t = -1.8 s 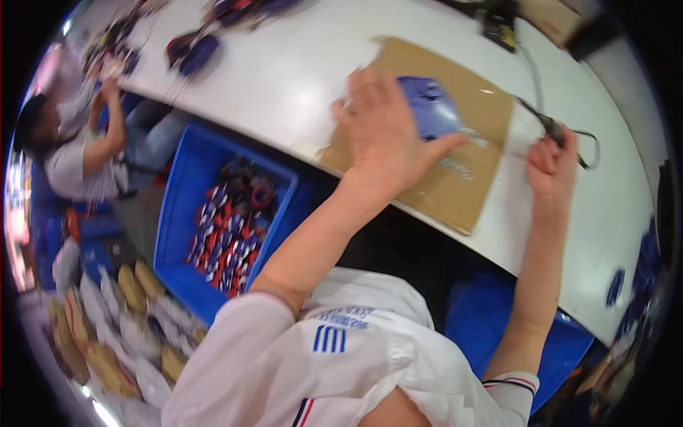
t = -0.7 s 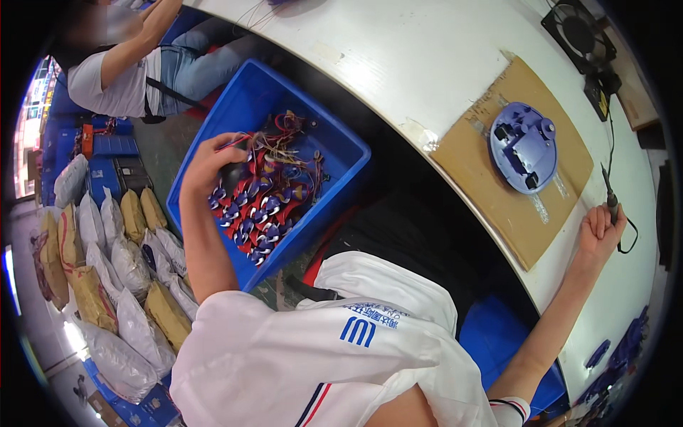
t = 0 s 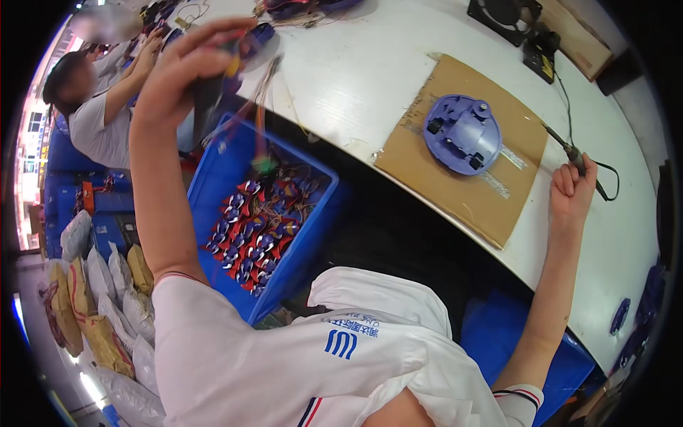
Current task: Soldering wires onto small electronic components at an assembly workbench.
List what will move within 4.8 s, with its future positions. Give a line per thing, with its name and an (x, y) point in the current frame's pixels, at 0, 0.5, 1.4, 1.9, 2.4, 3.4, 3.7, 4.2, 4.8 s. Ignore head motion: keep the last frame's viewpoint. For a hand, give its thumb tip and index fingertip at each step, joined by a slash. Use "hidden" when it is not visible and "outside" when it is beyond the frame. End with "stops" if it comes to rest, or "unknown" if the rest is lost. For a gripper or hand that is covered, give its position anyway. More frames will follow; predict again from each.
soldering iron: (573, 155) (571, 153) (568, 153) (529, 147) (531, 152) (543, 147) (545, 147) (548, 147) (551, 146)
black and red toy body with wires: (213, 80) (308, 12) (300, 60) stops
left hand: (222, 62)/(248, 26) (322, 11)/outside (463, 97)/(461, 90) (425, 145)/(428, 137) (434, 144)/(432, 143) (465, 127)/(465, 129) (465, 125)/(466, 129) unknown
right hand: (584, 155)/(577, 156) (582, 152)/(574, 152) (582, 152)/(570, 144) (547, 139)/(532, 135) (552, 141)/(535, 136) (562, 142)/(546, 135) unknown

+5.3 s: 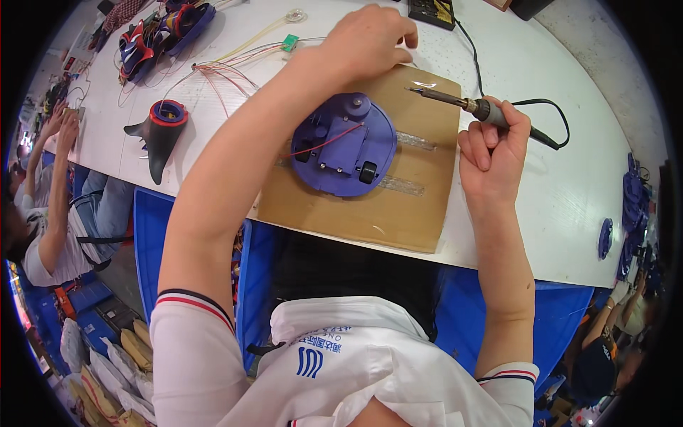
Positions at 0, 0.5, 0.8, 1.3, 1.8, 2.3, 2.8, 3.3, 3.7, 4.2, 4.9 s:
soldering iron: (487, 110) (445, 137) (423, 145) (421, 146) (421, 145) (431, 142) (421, 145) (422, 143) (436, 137) (460, 127) (490, 115)
purple wheeled toy base: (344, 144) (344, 144) (344, 144) (344, 144) (344, 144) (344, 144) (344, 144) (344, 144) (344, 144) (344, 144) (289, 98)
left hand: (405, 52)/(403, 43) (317, 120)/(311, 110) (303, 181)/(299, 181) (312, 186)/(310, 195) (312, 182)/(309, 194) (314, 182)/(310, 192) (314, 182)/(312, 191) (313, 182)/(311, 191) (313, 182)/(311, 191) (316, 187)/(306, 179) (271, 123)/(258, 97)
right hand: (507, 104)/(485, 97) (472, 117)/(446, 118) (447, 123)/(426, 127) (445, 126)/(423, 130) (446, 125)/(423, 128) (456, 122)/(431, 125) (445, 123)/(422, 125) (446, 122)/(423, 125) (461, 119)/(435, 119) (482, 112)/(456, 108) (509, 107)/(486, 98)

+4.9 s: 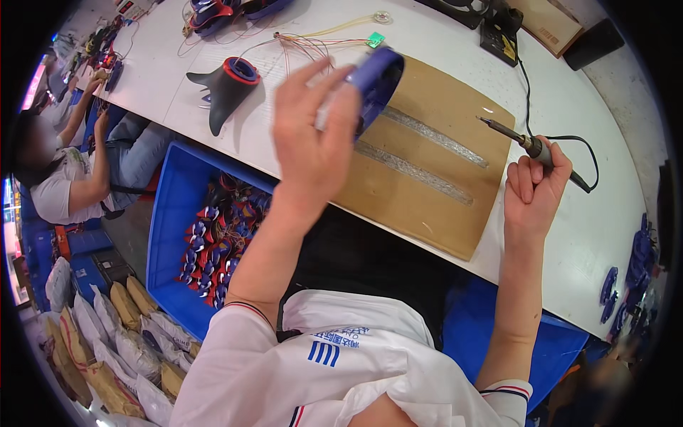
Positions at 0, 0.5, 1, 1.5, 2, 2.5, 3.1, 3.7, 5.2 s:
soldering iron: (538, 149) (535, 149) (534, 151) (530, 157) (538, 154) (536, 121) (518, 124) (522, 130) (557, 133)
purple wheeled toy base: (368, 91) (317, 88) (305, 83) (209, 24) (184, 65) stops
black and red toy body with wires: (229, 88) (224, 77) (291, 71) (207, 15) (170, 58) stops
purple wheeled toy base: (608, 286) (608, 286) (608, 286) (608, 286) (608, 286) (615, 282) (597, 261) (564, 212) (564, 212)
purple wheeled toy base: (609, 307) (609, 307) (609, 307) (609, 307) (609, 307) (609, 307) (598, 299) (573, 233) (411, 152)
left hand: (360, 106)/(351, 80) (255, 72)/(217, 56) (323, 91)/(272, 50) (228, 28)/(184, 14) (607, 240)/(632, 239) (590, 318)/(610, 301) (574, 312)/(595, 297) (562, 272)/(586, 235) (252, 140)/(255, 136)
right hand: (555, 146)/(538, 134) (550, 146)/(535, 133) (548, 147)/(535, 137) (536, 149)/(530, 145) (538, 144)/(528, 146) (537, 124)/(523, 129) (526, 127)/(507, 127) (527, 125)/(516, 132) (561, 132)/(552, 112)

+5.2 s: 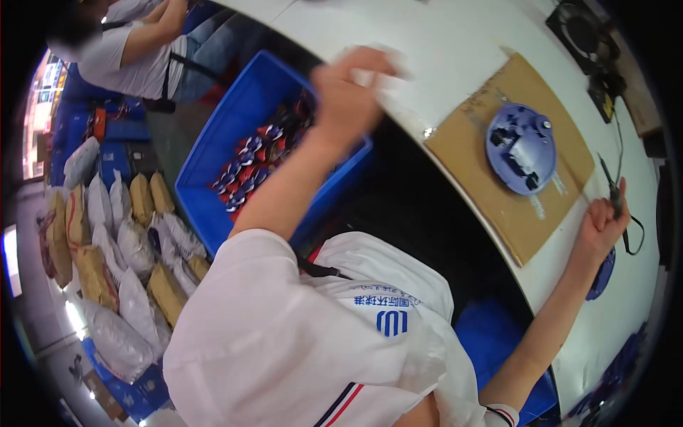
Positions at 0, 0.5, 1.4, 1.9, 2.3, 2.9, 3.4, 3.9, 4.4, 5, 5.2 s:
soldering iron: (616, 196) (609, 193) (602, 188) (602, 188) (601, 187) (602, 192) (595, 189) (583, 185) (575, 179) stops
purple and red toy body with wires: hidden hidden (171, 95) hidden outside outside stops
left hand: (376, 73)/(379, 70) (302, 161)/(299, 139) (176, 117)/(172, 82) unknown
right hand: (619, 197)/(618, 176) (611, 189)/(609, 176) (609, 190)/(606, 178) (609, 191)/(605, 180) (610, 190)/(605, 179) (612, 194)/(607, 180) (608, 193)/(600, 178) (599, 186)/(589, 173) (593, 181)/(581, 169) unknown

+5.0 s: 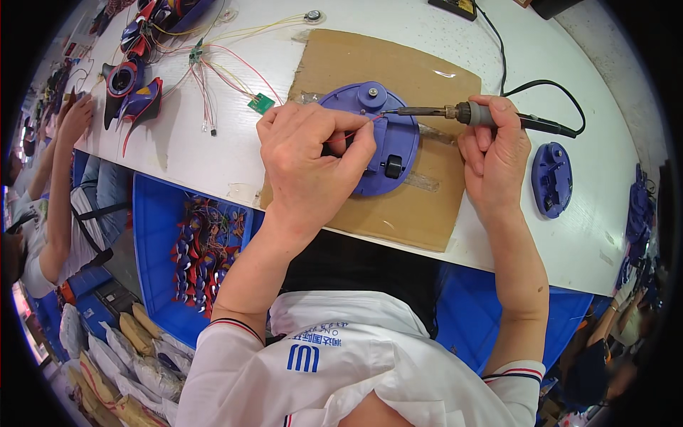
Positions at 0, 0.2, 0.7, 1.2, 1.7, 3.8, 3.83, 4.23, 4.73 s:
soldering iron: (474, 114) (474, 114) (474, 113) (479, 113) (490, 113) (477, 111) (478, 111) (480, 114) (458, 135)
left hand: (359, 128)/(359, 139) (359, 128)/(360, 140) (358, 129)/(361, 139) (359, 128)/(360, 129) (210, 133)/(203, 125) unknown

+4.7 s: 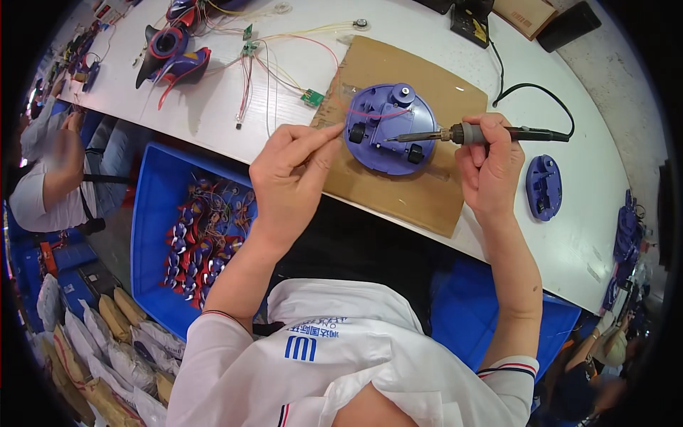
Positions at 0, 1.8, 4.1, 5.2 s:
soldering iron: (467, 133) hidden hidden (554, 99)
purple wheeled toy base: (391, 129) (391, 129) (282, 59) outside
purple and red toy body with wires: (188, 67) (188, 67) (254, 51) outside
left hand: (339, 156)/(338, 151) (356, 164)/(358, 164) (311, 74)/(269, 32) (512, 188)/(520, 148)

